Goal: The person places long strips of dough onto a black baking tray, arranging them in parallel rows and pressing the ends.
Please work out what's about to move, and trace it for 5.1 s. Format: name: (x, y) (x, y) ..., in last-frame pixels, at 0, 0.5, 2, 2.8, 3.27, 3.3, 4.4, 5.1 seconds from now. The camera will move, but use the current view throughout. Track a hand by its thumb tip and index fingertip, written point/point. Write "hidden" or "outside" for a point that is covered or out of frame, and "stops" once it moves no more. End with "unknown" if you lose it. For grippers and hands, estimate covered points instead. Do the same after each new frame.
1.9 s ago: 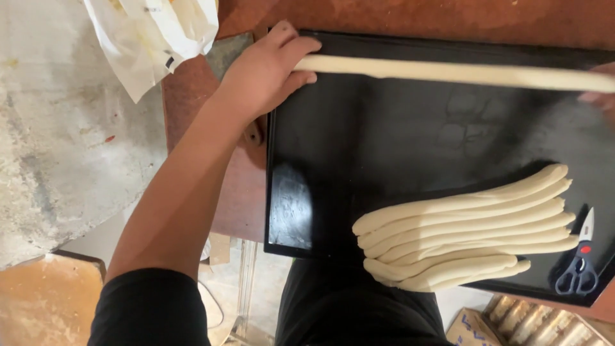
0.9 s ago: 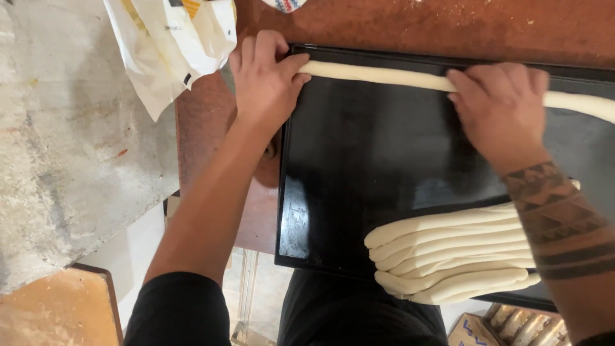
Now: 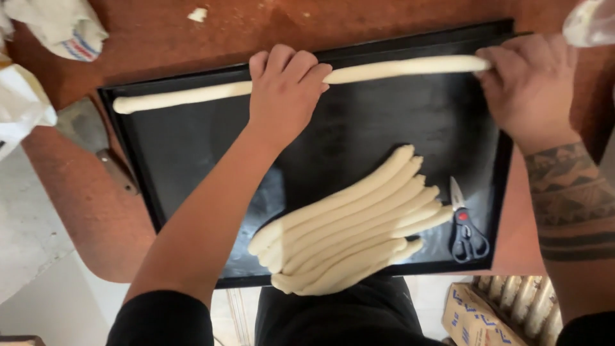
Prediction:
long dough strip: (332, 76) (302, 83) (321, 74) (322, 73) (338, 76) (340, 75) (306, 75) (311, 69)
left hand: (319, 76)/(322, 73) (386, 85)/(405, 67) (218, 128)/(188, 90) (97, 105)/(107, 101) (186, 125)/(160, 87) (201, 126)/(174, 87) (375, 116)/(383, 79) (336, 173)/(329, 165)
right hand: (483, 65)/(481, 52) (515, 59)/(519, 44) (397, 100)/(437, 53) (160, 145)/(134, 107) (212, 147)/(202, 99) (214, 143)/(206, 96) (484, 79)/(499, 55) (503, 85)/(515, 55)

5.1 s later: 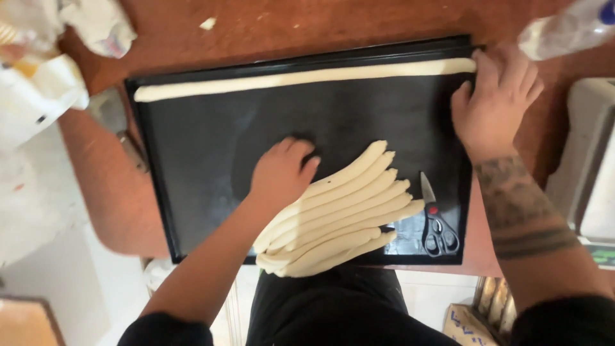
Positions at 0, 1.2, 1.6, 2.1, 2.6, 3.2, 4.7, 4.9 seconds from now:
long dough strip: (327, 184) (249, 193) (267, 152) (310, 122) (288, 109) (273, 105) (250, 98) (290, 98)
left hand: (314, 162)/(310, 156) (218, 234)/(207, 236) (205, 173)/(192, 169) (180, 144)/(171, 137) (182, 129)/(169, 123) (164, 125)/(159, 114) (188, 124)/(187, 100) (266, 108)/(266, 100)
right hand: (462, 91)/(471, 65) (313, 222)/(308, 188) (362, 152)/(352, 123) (449, 116)/(462, 107) (398, 102)/(402, 97) (228, 116)/(214, 101) (261, 125)/(260, 96) (369, 97)/(375, 82)

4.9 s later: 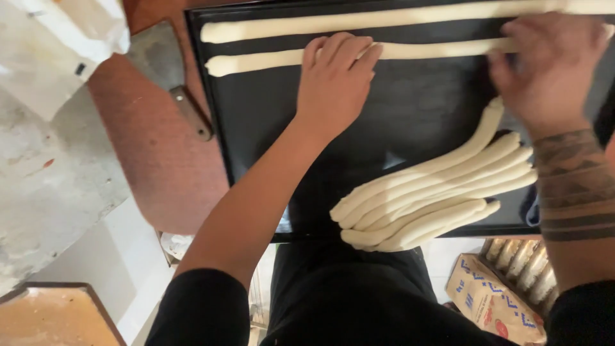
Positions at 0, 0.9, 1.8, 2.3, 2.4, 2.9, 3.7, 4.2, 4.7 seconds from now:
long dough strip: (408, 51) (412, 51) (437, 50) (432, 51) (432, 51) (425, 51) (404, 51) (423, 49) (416, 45)
left hand: (362, 64)/(375, 53) (495, 55)/(526, 29) (584, 68)/outside (598, 40)/outside (604, 41)/outside (574, 51)/outside (582, 60)/outside (521, 78)/(549, 27) (398, 87)/(402, 45)
right hand: (493, 48)/(507, 28) outside outside outside outside outside outside (541, 75)/(580, 17) (412, 90)/(441, 36)

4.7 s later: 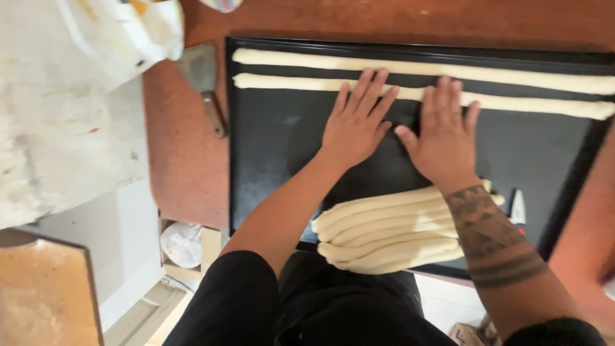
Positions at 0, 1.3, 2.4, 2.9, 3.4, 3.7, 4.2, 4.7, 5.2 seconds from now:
long dough strip: (404, 198) (306, 226) (369, 160) (408, 128) (401, 130) (367, 123) (377, 118) (391, 119) (394, 120)
left hand: (390, 122)/(395, 87) (350, 226)/(359, 199) (274, 166)/(273, 158) (250, 119)/(234, 108) (266, 121)/(246, 111) (255, 108)/(256, 100) (250, 104)/(249, 91) (244, 102)/(243, 87) (280, 134)/(272, 102)
right hand: (400, 125)/(429, 86) (301, 277)/(311, 221) (452, 176)/(457, 162) (547, 151)/(558, 146) (523, 138)/(520, 118) (368, 126)/(360, 111) (381, 114)/(364, 105) (299, 144)/(316, 101) (270, 145)/(282, 104)

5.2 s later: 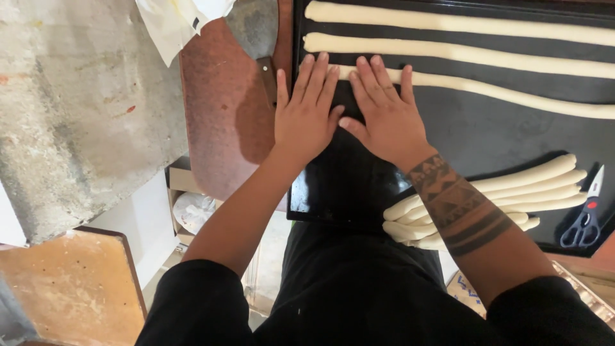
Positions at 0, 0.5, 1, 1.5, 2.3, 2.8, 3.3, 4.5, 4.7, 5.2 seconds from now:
long dough strip: (461, 84) (466, 84) (485, 91) (469, 91) (462, 87) (467, 86) (464, 87) (475, 91) (477, 90) (480, 85)
left hand: (344, 105)/(340, 68) (355, 74)/(345, 37) (377, 84)/(368, 37) (451, 108)/(469, 76) (564, 90)/(594, 94) outside outside (603, 127)/outside (583, 124)/outside (606, 104)/outside
right hand: (340, 121)/(353, 71) (340, 90)/(356, 43) (399, 87)/(434, 43) (486, 101)/(505, 65) outside outside outside outside outside outside

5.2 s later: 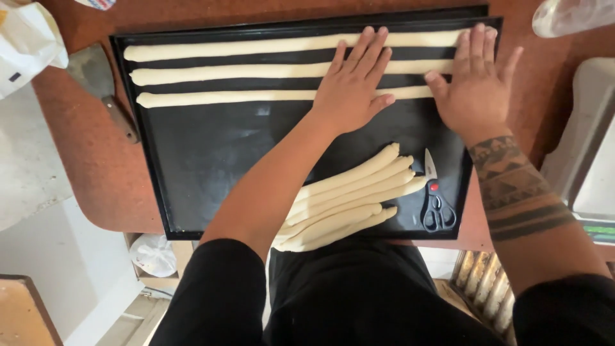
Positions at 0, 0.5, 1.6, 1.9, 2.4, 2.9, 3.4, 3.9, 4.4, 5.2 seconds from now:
long dough strip: (341, 179) (341, 179) (259, 187) (300, 166) (316, 136) (306, 126) (252, 125) (285, 124) (258, 123) (253, 124)
left hand: (395, 95)/(391, 49) (285, 163)/(277, 170) (234, 229)/(232, 222) (198, 184)/(203, 171) (185, 150)/(175, 152) (180, 137)/(173, 128) (163, 128)/(164, 124) (150, 123)/(148, 115) (181, 146)/(176, 119) (134, 102)/(138, 99)
right hand: (436, 69)/(466, 32) (431, 89)/(443, 86) (284, 237)/(268, 214) (356, 160)/(356, 139) (406, 141)/(418, 137) (458, 132)/(464, 108) (256, 130)/(244, 118) (245, 129)/(231, 114) (170, 153)/(172, 119) (172, 116)/(167, 98)

